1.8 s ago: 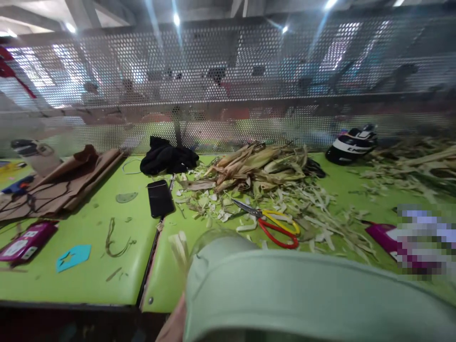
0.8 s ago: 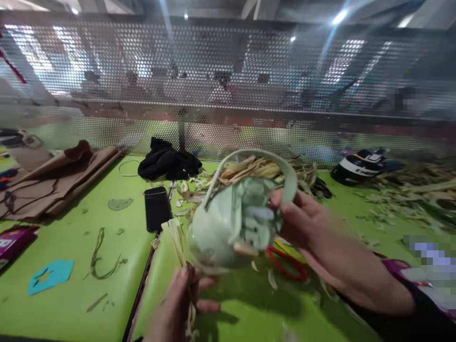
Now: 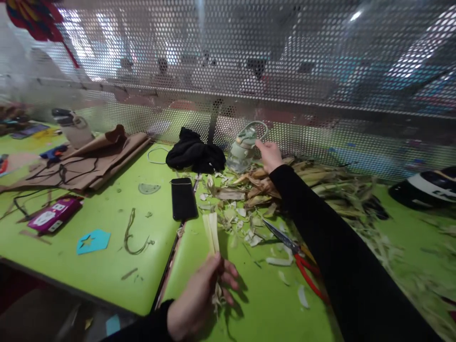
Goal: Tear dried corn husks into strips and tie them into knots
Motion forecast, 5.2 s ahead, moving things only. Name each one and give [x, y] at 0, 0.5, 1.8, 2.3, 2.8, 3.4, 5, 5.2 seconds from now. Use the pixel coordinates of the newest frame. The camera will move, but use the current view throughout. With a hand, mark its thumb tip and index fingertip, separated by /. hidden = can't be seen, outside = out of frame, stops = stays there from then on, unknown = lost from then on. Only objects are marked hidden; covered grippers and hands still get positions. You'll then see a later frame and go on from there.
bunch of corn husk strips: [214, 249] [251, 243] hidden [250, 243] [252, 240] [255, 244] [253, 258] [261, 256]
left hand: [223, 246]/[235, 271] [264, 256]/[253, 267] unknown
right hand: [253, 135]/[261, 142] [252, 252]/[252, 255] unknown

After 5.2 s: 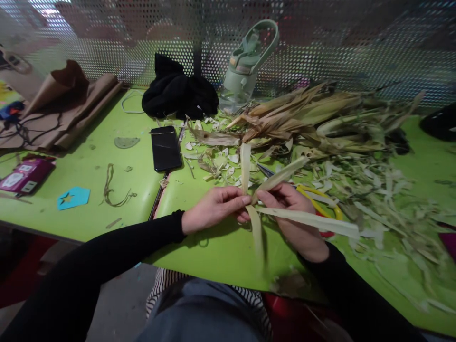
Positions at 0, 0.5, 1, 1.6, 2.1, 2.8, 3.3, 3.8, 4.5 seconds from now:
bunch of corn husk strips: [252, 197] [245, 195] [245, 194] [250, 193] [255, 193] [249, 193] [248, 197] [248, 194] [248, 206]
left hand: [259, 198]/[250, 208] [250, 191]/[245, 195] [247, 190]/[231, 183] [250, 203]/[247, 201] [253, 191]/[247, 194] [250, 191]/[247, 193] [248, 189]/[249, 191] [249, 194]/[254, 191] [244, 203]/[252, 200]
right hand: [254, 190]/[254, 194] [250, 197]/[253, 196] [249, 200]/[247, 198] [249, 210]/[243, 194] [257, 195]/[254, 196] [251, 199]/[247, 200] [251, 202]/[248, 201] [257, 195]/[253, 193] [242, 212]/[234, 208]

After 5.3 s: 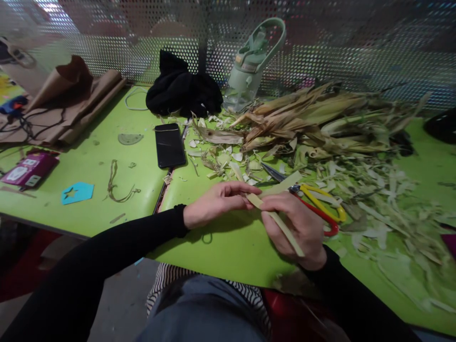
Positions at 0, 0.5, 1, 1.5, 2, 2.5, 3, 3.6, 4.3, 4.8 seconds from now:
bunch of corn husk strips: [256, 199] [258, 193] [258, 187] [258, 188] [259, 200] [258, 200] [255, 197] [254, 197] [255, 187] [255, 193]
left hand: [250, 203]/[260, 193] [260, 191]/[259, 192] [256, 188]/[253, 193] [256, 188]/[250, 195] [263, 201]/[252, 207] [264, 207]/[256, 197] [250, 190]/[253, 185] [250, 199]/[257, 194] [255, 197]/[249, 182] [258, 196]/[246, 186]
right hand: [261, 209]/[255, 210] [256, 205]/[249, 199] [264, 191]/[269, 191] [261, 191]/[260, 191] [257, 202]/[258, 173] [262, 199]/[258, 197] [266, 204]/[253, 201] [256, 200]/[253, 201] [253, 198]/[258, 200] [258, 196]/[256, 193]

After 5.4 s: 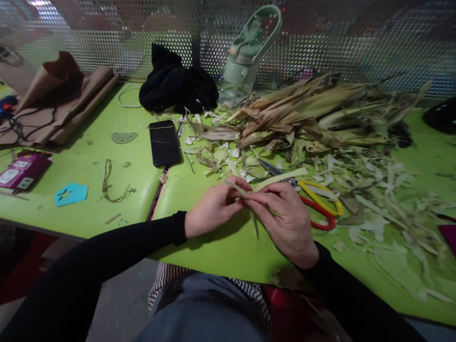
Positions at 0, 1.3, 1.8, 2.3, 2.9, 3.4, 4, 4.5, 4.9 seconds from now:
bunch of corn husk strips: [251, 194] [259, 204] [255, 210] [249, 201] [249, 202] [253, 202] [251, 200] stops
left hand: [251, 202]/[248, 196] [260, 207]/[248, 201] [260, 203]/[249, 200] [250, 203]/[248, 193] [251, 201]/[248, 194] [255, 200]/[252, 192] [259, 202]/[248, 194] [250, 203]/[250, 196] [251, 204]/[250, 195]
right hand: [250, 197]/[243, 194] [279, 195]/[260, 172] [266, 201]/[261, 208] [256, 206]/[248, 206] [261, 208]/[243, 205] [263, 203]/[257, 208] [259, 208]/[253, 212] [257, 204]/[253, 204] [256, 204]/[252, 203]

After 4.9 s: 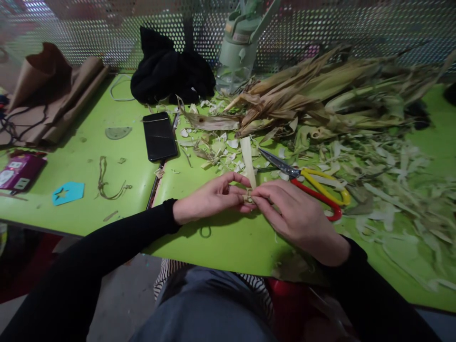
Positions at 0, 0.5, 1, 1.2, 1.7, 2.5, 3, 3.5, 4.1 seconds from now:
bunch of corn husk strips: [251, 190] [253, 190] [253, 190] [255, 190] [253, 188] [255, 183] [267, 181] [255, 181] [251, 174]
left hand: [251, 197]/[250, 187] [255, 193]/[251, 186] [253, 200]/[248, 188] [257, 197]/[249, 190] [253, 197]/[245, 185] [252, 185]/[250, 174] [262, 195]/[267, 168] [260, 196]/[259, 170] [252, 178]/[256, 165]
right hand: [256, 196]/[252, 195] [257, 195]/[255, 200] [256, 189]/[257, 190] [256, 190]/[257, 194] [259, 190]/[255, 190] [259, 194]/[259, 195] [242, 189]/[244, 202] [250, 196]/[255, 207] [237, 204]/[241, 210]

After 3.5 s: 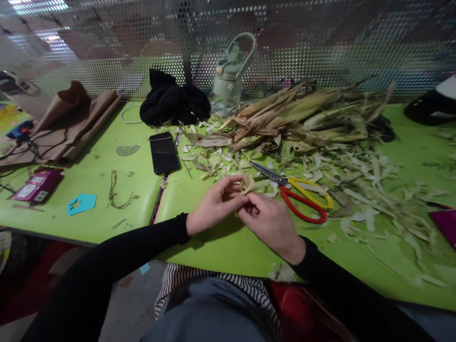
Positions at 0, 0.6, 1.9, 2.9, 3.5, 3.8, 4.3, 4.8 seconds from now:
bunch of corn husk strips: [247, 188] [241, 182] [252, 216] [239, 192] [240, 195] [239, 198] [232, 186] [237, 188]
left hand: [250, 201]/[249, 179] [241, 185]/[245, 174] [258, 217]/[256, 219] [244, 189]/[251, 190] [242, 188]/[243, 195] [249, 197]/[247, 211] [233, 178]/[242, 186] [242, 184]/[247, 183]
right hand: [243, 202]/[248, 211] [232, 208]/[236, 215] [261, 179]/[259, 186] [247, 194]/[248, 201] [253, 196]/[249, 189] [247, 199]/[247, 188] [291, 169]/[299, 161] [232, 201]/[237, 212]

